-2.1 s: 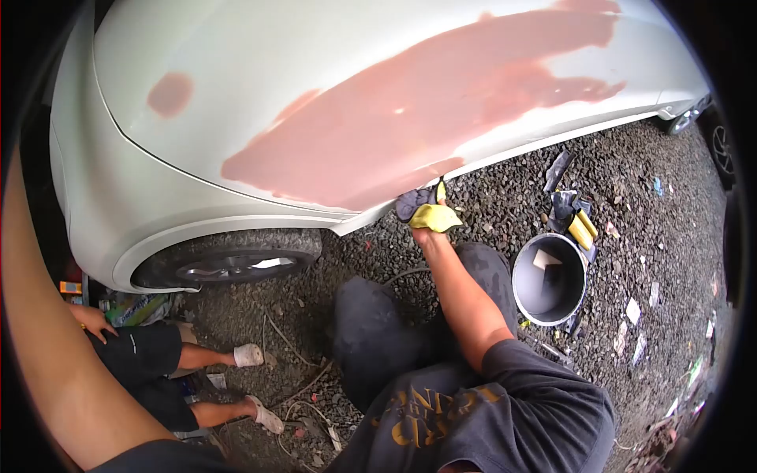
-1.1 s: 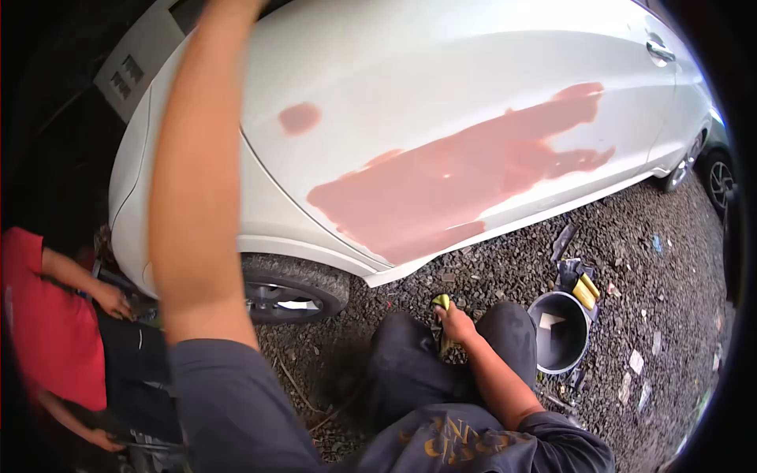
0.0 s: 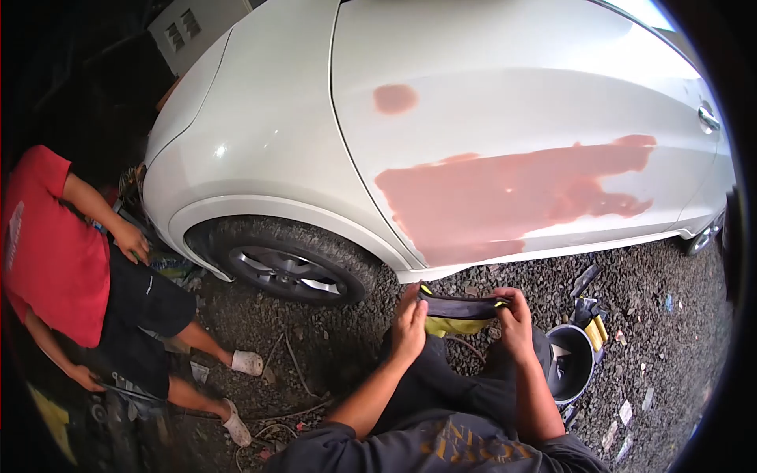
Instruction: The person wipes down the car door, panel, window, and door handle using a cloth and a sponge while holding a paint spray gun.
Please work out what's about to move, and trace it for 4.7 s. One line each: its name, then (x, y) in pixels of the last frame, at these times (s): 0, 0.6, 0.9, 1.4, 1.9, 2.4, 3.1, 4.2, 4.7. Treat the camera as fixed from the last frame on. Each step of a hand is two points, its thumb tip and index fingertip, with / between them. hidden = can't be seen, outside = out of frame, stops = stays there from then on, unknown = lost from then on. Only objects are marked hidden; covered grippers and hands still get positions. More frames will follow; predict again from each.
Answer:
grey and yellow cloth: (459, 312) (448, 332) (462, 338) (455, 323) (447, 319) (448, 326) (518, 323) (624, 23) hidden
left hand: (422, 302)/(420, 285) (407, 306)/(429, 304) (417, 318)/(435, 320) (402, 318)/(403, 299) (394, 307)/(395, 308) (438, 314)/(439, 310) (444, 363)/(440, 337) unknown
right hand: (495, 308)/(493, 295) (499, 310)/(486, 310) (513, 313)/(511, 314) (512, 310)/(515, 298) (505, 301)/(502, 303) (475, 330)/(461, 331) (547, 313)/(522, 302) outside unknown

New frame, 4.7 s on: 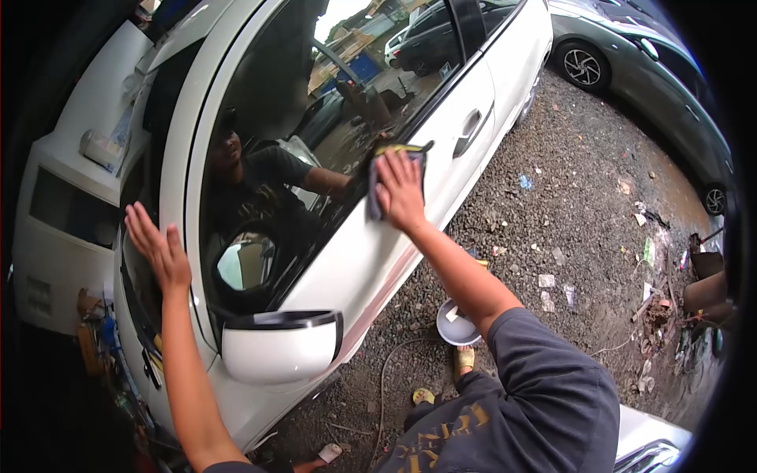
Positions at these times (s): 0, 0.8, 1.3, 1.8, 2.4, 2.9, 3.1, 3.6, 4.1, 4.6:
grey and yellow cloth: (395, 175) (353, 216) (307, 238) (243, 255) (381, 22) (246, 139) (337, 1) (165, 166) (336, 117) (341, 221)
left hand: (172, 226)/(137, 204) (178, 223)/(137, 204) (176, 222)/(136, 205) (170, 224)/(135, 206) (170, 224)/(135, 205) (173, 228)/(134, 207) (175, 232)/(132, 208) (170, 246)/(118, 226) (176, 230)/(132, 212) (169, 227)/(138, 208)
right hand: (379, 184)/(382, 156) (345, 225)/(334, 209) (315, 265)/(291, 257) (263, 273)/(241, 266) (364, 14)/(365, 0) (259, 171)/(233, 155) outside (166, 201)/(153, 193) (332, 122)/(321, 108) (349, 224)/(335, 221)

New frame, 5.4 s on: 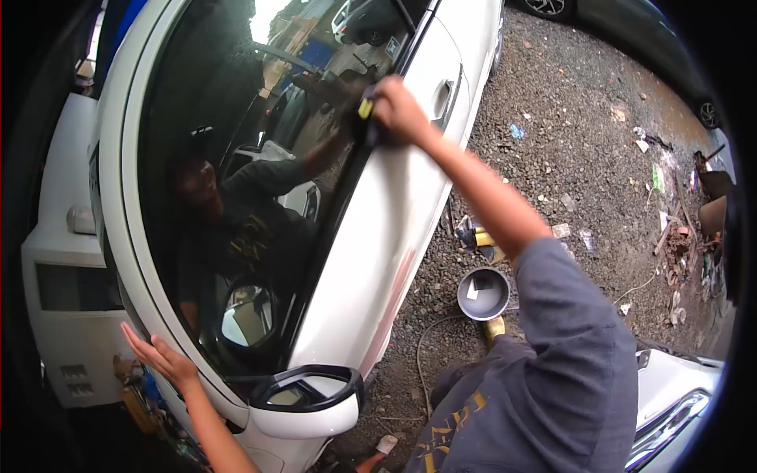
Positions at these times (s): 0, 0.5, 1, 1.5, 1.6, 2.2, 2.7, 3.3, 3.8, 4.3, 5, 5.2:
grey and yellow cloth: (376, 115) (418, 53) (567, 354) (515, 412) (496, 403) (535, 351) (600, 311) (614, 305) (619, 314) (648, 342) (626, 336) (612, 340)
metal paint spray gun with hose: (539, 311) (539, 311) (539, 311) (539, 311) (539, 311) (539, 311) (539, 311) (549, 314) (603, 358) (553, 397) (492, 276) (498, 209)
left hand: (151, 337)/(123, 325) (149, 338)/(125, 325) (142, 329)/(123, 315) (527, 430)/(516, 404) (511, 409)/(495, 386) (525, 345)/(521, 342) (598, 315)/(590, 317) (614, 304)/(607, 310) (620, 312)/(612, 321) (642, 352)/(633, 359) (611, 339)/(607, 341) (600, 340)/(594, 344)
right hand: (377, 103)/(374, 95) (422, 31)/(417, 30) (586, 331)/(573, 335) (522, 381)/(499, 388) (515, 377)/(481, 391) (554, 260)/(555, 253) (542, 293)/(539, 292) (534, 305)/(534, 306) (585, 347)/(583, 357) (569, 377)/(563, 386) (505, 257)/(491, 268) (504, 186)/(494, 197)

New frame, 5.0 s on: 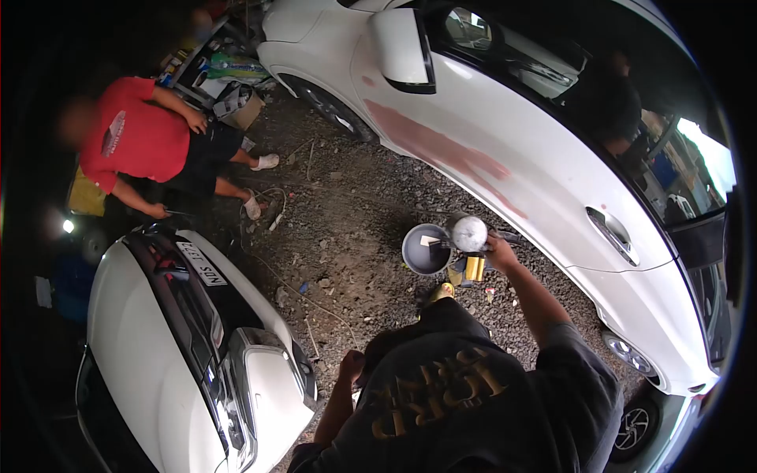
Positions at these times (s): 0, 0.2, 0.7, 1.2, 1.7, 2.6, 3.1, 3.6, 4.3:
grey and yellow cloth: (360, 376) (364, 359) (375, 310) (371, 306) (361, 304) (384, 308) (384, 316) (384, 324) hidden
metal paint spray gun with hose: (471, 238) (519, 262) (552, 297) (552, 297) (516, 299) (589, 297) (636, 301) (656, 285) (656, 263)
left hand: (364, 359)/(362, 354) (371, 343)/(368, 338) (381, 312)/(379, 306) (377, 305)/(376, 300) (366, 302)/(367, 298) (379, 307)/(393, 301) (343, 333)/(351, 329) (389, 319)/(395, 310) (414, 293)/(408, 288)
right hand: (483, 254)/(478, 238) (536, 273)/(530, 261) (573, 312)/(572, 304) (575, 304)/(574, 290) (539, 319)/(537, 306) (557, 301)/(558, 301) (611, 282)/(607, 281) (635, 269)/(630, 273) (627, 256)/(627, 265)

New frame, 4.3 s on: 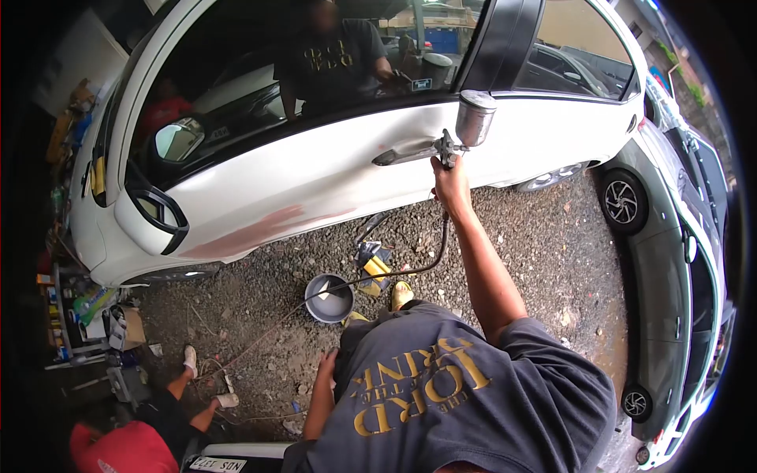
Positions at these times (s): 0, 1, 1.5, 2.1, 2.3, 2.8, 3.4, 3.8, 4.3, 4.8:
grey and yellow cloth: hidden (325, 363) (325, 362) (318, 357) (316, 355) (313, 359) (354, 177) (398, 175) (403, 187) (412, 168)
metal paint spray gun with hose: (465, 130) (401, 136) (388, 153) (416, 157) (416, 155) (397, 161) (439, 156) (492, 165) (508, 159) (487, 137)
left hand: (337, 350)/(332, 349) (328, 364)/(331, 358) (326, 362)/(328, 354) (319, 352)/(311, 356) (318, 349)/(309, 351) (311, 349)/(315, 350) (361, 182)/(330, 178) (425, 170)/(396, 161) (410, 169)/(390, 177) (405, 168)/(393, 163)
right hand: (433, 159)/(444, 162) (376, 178)/(392, 170) (373, 197)/(387, 183) (393, 199)/(408, 189) (392, 197)/(408, 188) (377, 208)/(391, 193) (424, 202)/(430, 191) (474, 203)/(477, 195) (493, 196)/(493, 193) (472, 177)/(475, 173)

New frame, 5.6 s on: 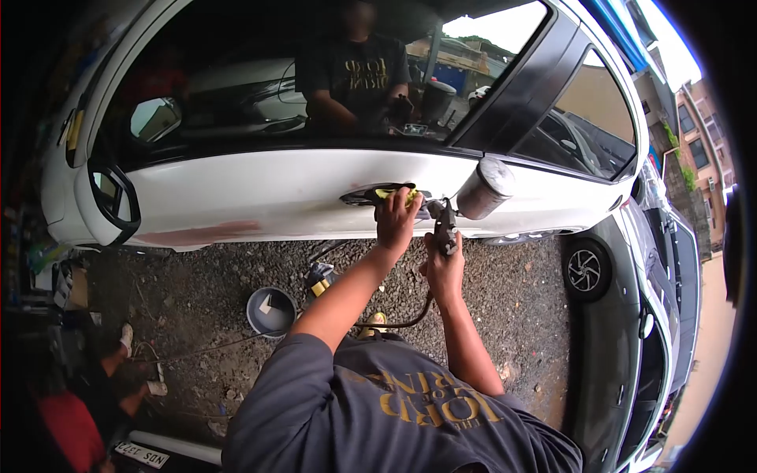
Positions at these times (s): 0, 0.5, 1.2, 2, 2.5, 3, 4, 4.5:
grey and yellow cloth: (395, 200) (339, 219) (331, 257) (344, 205) (376, 201) (344, 299) (287, 318) (287, 319)
metal paint spray gun with hose: (471, 202) (439, 191) (384, 176) (405, 187) (461, 206) (447, 195) (385, 179) (382, 202)
left hand: (408, 209)/(417, 193) (340, 230)/(341, 212) (324, 249)/(325, 244) (349, 210)/(339, 197) (402, 206)/(406, 192) (344, 295)/(344, 284) (282, 308)/(284, 304) (285, 309)/(287, 305)
right hand: (427, 237)/(438, 233) (401, 229)/(414, 224) (356, 227)/(371, 215) (373, 239)/(388, 227) (416, 241)/(426, 239) (409, 233)/(423, 227) (354, 229)/(374, 212) (358, 251)/(371, 234)

